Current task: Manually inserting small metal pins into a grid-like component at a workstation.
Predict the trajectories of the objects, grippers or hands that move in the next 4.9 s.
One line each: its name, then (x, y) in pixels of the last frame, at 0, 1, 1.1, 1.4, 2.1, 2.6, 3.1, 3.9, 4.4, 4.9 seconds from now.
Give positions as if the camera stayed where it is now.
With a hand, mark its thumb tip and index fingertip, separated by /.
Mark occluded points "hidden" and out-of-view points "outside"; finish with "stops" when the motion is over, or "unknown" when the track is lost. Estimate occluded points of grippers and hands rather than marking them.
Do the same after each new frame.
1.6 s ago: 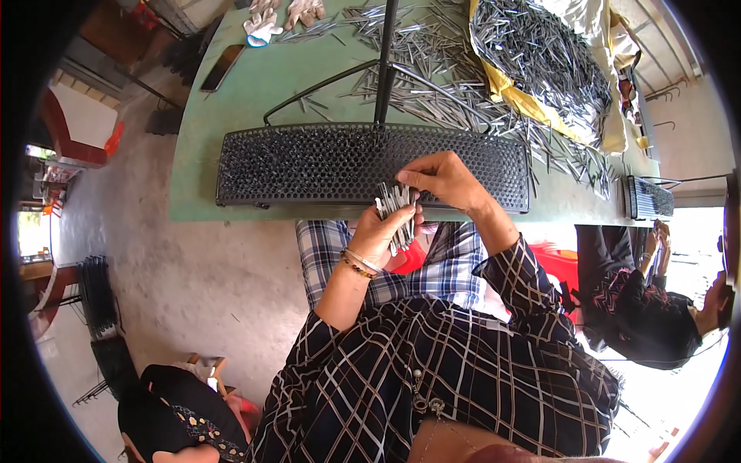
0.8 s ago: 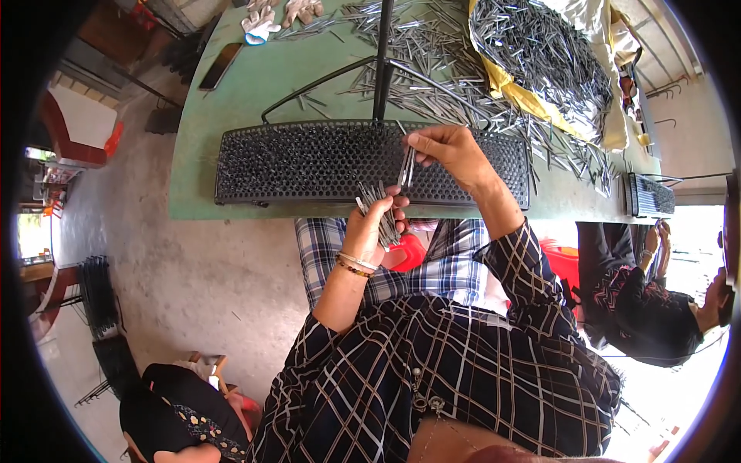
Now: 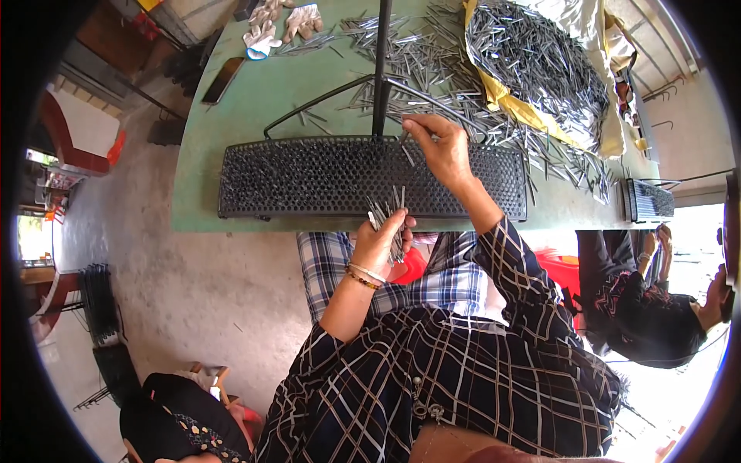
right hand: (409, 126)/(409, 120) (393, 140)/(392, 131) (393, 140)/(392, 130) (399, 137)/(399, 128) (392, 134)/(400, 129) (426, 154)/(429, 148) (411, 202)/(413, 199) (418, 137)/(420, 133) (412, 134)/(414, 128) (409, 141)/(411, 134)

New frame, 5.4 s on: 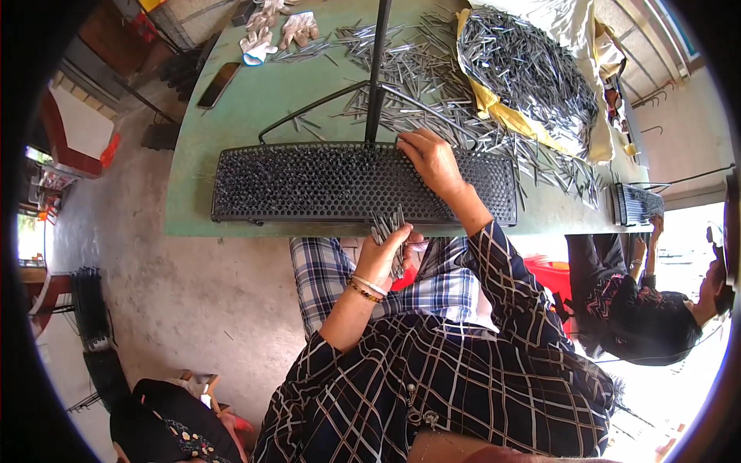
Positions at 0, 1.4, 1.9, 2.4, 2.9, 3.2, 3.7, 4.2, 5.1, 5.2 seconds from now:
right hand: (403, 146)/(404, 137) (399, 149)/(398, 146) (385, 149)/(388, 141) (393, 199)/(393, 202) (399, 137)/(401, 126) (398, 143)/(399, 134) (397, 154)/(399, 147) (401, 168)/(401, 173) (382, 153)/(384, 147) (380, 156)/(382, 150)

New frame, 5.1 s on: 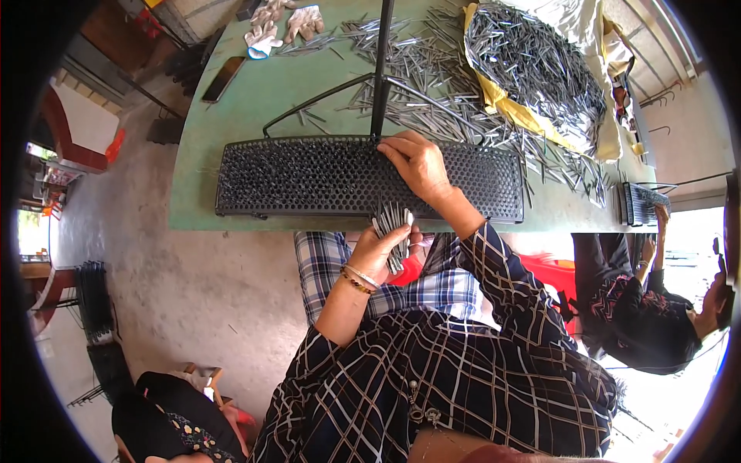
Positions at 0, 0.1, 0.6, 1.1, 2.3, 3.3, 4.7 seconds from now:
right hand: (387, 147)/(389, 141) (384, 150)/(386, 144) (388, 185)/(376, 176) (403, 184)/(396, 177) (400, 145)/(398, 143) (404, 188)/(405, 191) (400, 166)/(402, 160)

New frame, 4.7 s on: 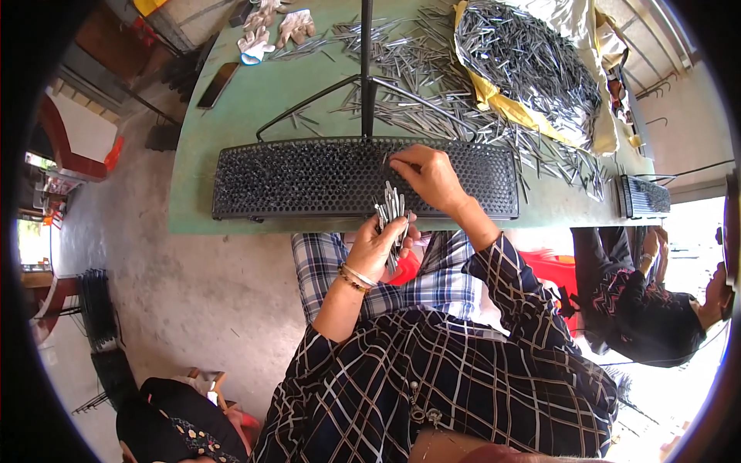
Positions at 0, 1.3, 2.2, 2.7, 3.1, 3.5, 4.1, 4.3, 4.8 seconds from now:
left hand: (402, 219)/(413, 220) (404, 221)/(414, 223) (406, 221)/(415, 222) (414, 214)/(426, 213) (411, 218)/(420, 217) (409, 225)/(417, 217) stops
right hand: (394, 166)/(395, 159) (390, 153)/(384, 141) (386, 161)/(397, 161) (418, 132)/(418, 137) (406, 132)/(409, 129) (401, 138)/(405, 131) (403, 145)/(403, 133) stops

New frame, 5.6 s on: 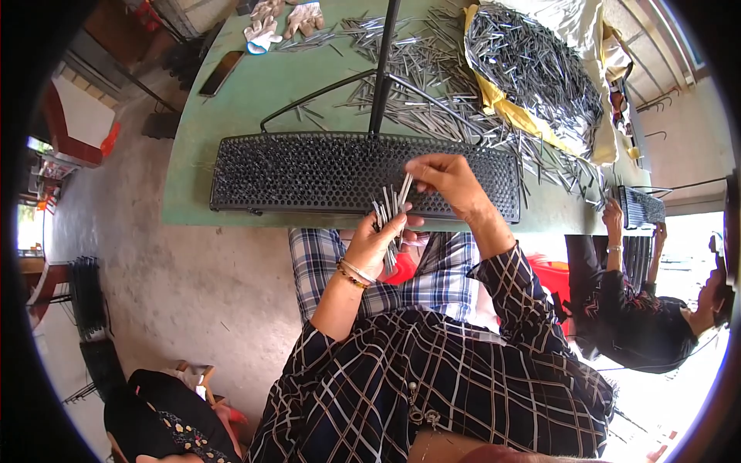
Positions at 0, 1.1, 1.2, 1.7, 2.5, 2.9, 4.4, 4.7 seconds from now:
bundle of metal pins: (389, 220) (391, 224) (392, 224) (393, 218) (391, 229) (383, 223) (380, 259) (384, 252)
left hand: (402, 217)/(410, 207) (404, 218)/(412, 213) (405, 219)/(413, 213) (406, 221)/(414, 211) (404, 220)/(413, 218) (394, 207)/(403, 207) (392, 265)/(403, 258) (397, 245)/(406, 239)
right hand: (410, 169)/(406, 169) (408, 144)/(408, 136) (406, 148)/(405, 140) (406, 150)/(408, 144) (404, 136)/(406, 123) (397, 151)/(397, 140) (382, 232)/(381, 233) (395, 166)/(392, 157)

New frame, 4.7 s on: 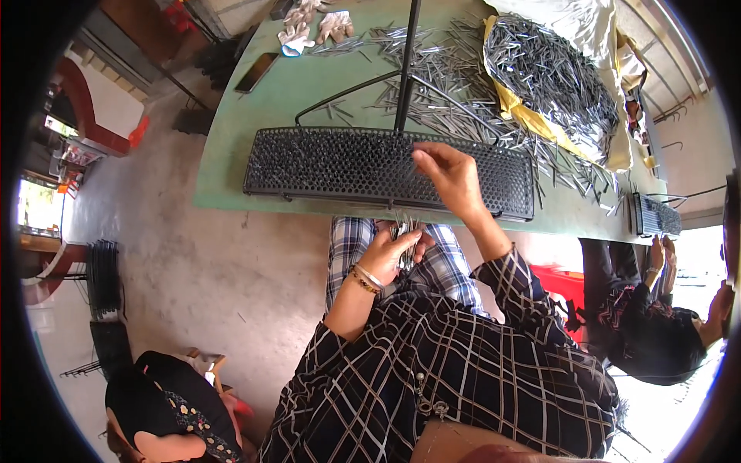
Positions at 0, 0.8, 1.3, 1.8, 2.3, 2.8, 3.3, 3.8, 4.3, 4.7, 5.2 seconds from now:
bundle of metal pins: (404, 240) (395, 223) (409, 222) (408, 216) (401, 212) (401, 212) (400, 211) (404, 213) (403, 214) (403, 214) (409, 217)
few thin metal pins: hidden hidden hidden hidden hidden (422, 182) (414, 191) (422, 150) hidden hidden hidden
left hand: (416, 233)/(426, 229) (407, 218)/(413, 211) (420, 217)/(426, 219) (418, 212)/(424, 208) (410, 205)/(417, 201) (411, 202)/(416, 199) (410, 200)/(415, 195) (414, 202)/(419, 203) (415, 205)/(420, 206) (416, 204)/(420, 206) (421, 207)/(426, 209)
right hand: (417, 158)/(415, 151) (393, 170)/(397, 168) (411, 155)/(410, 156) (415, 151)/(414, 140) (408, 171)/(412, 165) (420, 160)/(420, 162) (411, 175)/(412, 176) (429, 141)/(432, 140) (421, 136)/(425, 133) (413, 145)/(418, 139) (415, 149)/(412, 135)

